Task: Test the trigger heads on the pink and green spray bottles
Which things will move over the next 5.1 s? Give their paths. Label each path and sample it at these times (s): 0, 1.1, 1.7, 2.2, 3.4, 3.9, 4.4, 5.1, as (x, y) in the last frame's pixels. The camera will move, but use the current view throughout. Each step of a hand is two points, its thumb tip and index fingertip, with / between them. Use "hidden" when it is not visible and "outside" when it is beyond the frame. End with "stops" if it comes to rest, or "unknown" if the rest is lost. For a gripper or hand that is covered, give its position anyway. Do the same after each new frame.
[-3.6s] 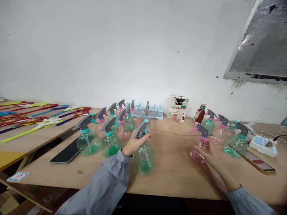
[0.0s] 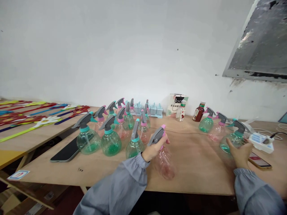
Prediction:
pink spray bottle: (163, 156) (160, 152) (163, 146) (176, 129) (160, 114) stops
green spray bottle with teal trigger: (233, 140) (228, 140) (224, 141) (222, 142) (183, 144) (170, 148) (172, 152) (170, 150)
pink spray bottle: (217, 130) (217, 130) (217, 130) (217, 130) (217, 130) (217, 130) (214, 130) (200, 137)
left hand: (171, 134)/(168, 142) (170, 135)/(169, 138) (172, 150)/(165, 132) (179, 133)/(173, 125) (201, 146)/(183, 123) (174, 139)/(175, 130) (176, 135)/(175, 137) (175, 133)/(172, 133)
right hand: (225, 137)/(240, 138) (221, 139)/(235, 138) (218, 142)/(231, 138) (216, 142)/(228, 137) unknown

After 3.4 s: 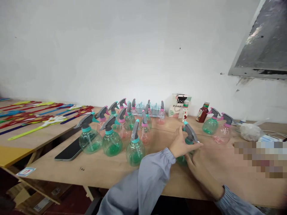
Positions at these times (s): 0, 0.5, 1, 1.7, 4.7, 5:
green spray bottle with teal trigger: (185, 146) (170, 150) (172, 154) (170, 153) (162, 120) (162, 120)
pink spray bottle: (223, 131) (223, 131) (218, 132) (204, 139) (171, 145) (169, 146)
left hand: (203, 149)/(186, 124) (175, 140)/(177, 131) (178, 137)/(176, 139) (176, 135)/(173, 135) (178, 143)/(171, 129) (175, 140)/(170, 129)

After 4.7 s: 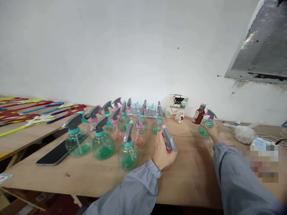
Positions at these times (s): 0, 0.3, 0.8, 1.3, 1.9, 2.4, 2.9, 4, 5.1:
pink spray bottle: (167, 149) (165, 150) (158, 154) (160, 159) (160, 159) (164, 134) stops
green spray bottle with pink trigger: (207, 125) (205, 126) (199, 142) (199, 143) (199, 143) (199, 143) (197, 147) (170, 165) (167, 167)
left hand: (175, 147)/(167, 131) (172, 143)/(167, 131) (166, 138)/(162, 142) (167, 140)/(163, 144) (168, 139)/(167, 145) (172, 127)/(168, 124) (173, 129)/(163, 119) (131, 153)/(116, 137) (136, 157)/(123, 142)
right hand: (202, 123)/(214, 122) (199, 126)/(210, 125) (195, 146)/(204, 140) (194, 146)/(203, 138) (194, 146)/(203, 138) (193, 146)/(204, 141) (194, 149)/(200, 141) (168, 144)/(166, 138) (167, 143)/(165, 139)

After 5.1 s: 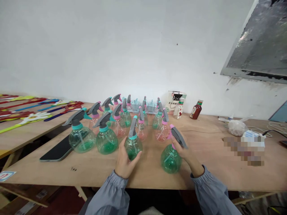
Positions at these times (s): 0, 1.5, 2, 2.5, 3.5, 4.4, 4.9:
green spray bottle with teal trigger: (133, 143) (133, 143) (135, 144) (137, 145) stops
pink spray bottle: (163, 128) (163, 128) (163, 128) (167, 134) (168, 142) (182, 141) hidden
green spray bottle with pink trigger: (171, 154) (202, 121) (201, 119) stops
left hand: (139, 150)/(127, 136) (138, 151)/(127, 136) (139, 151)/(128, 137) (141, 153)/(132, 137) stops
right hand: (169, 135)/(166, 132) (200, 121)/(207, 120) (184, 120)/(189, 113) (164, 120)/(164, 119) (175, 120)/(172, 127) (183, 120)/(182, 119) unknown

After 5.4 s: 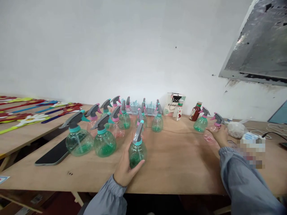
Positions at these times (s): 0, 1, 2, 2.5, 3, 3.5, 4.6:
green spray bottle with teal trigger: (157, 121) (157, 120) (166, 142) (167, 142) (168, 141) (226, 146) (222, 138)

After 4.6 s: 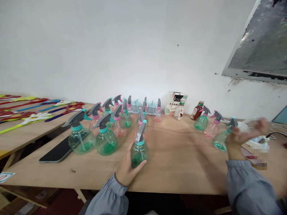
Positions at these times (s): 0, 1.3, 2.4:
pink spray bottle: (158, 112) (182, 148) (172, 144)
right hand: (226, 120)/(246, 115) (182, 137)/(180, 125) (172, 124)/(171, 127)

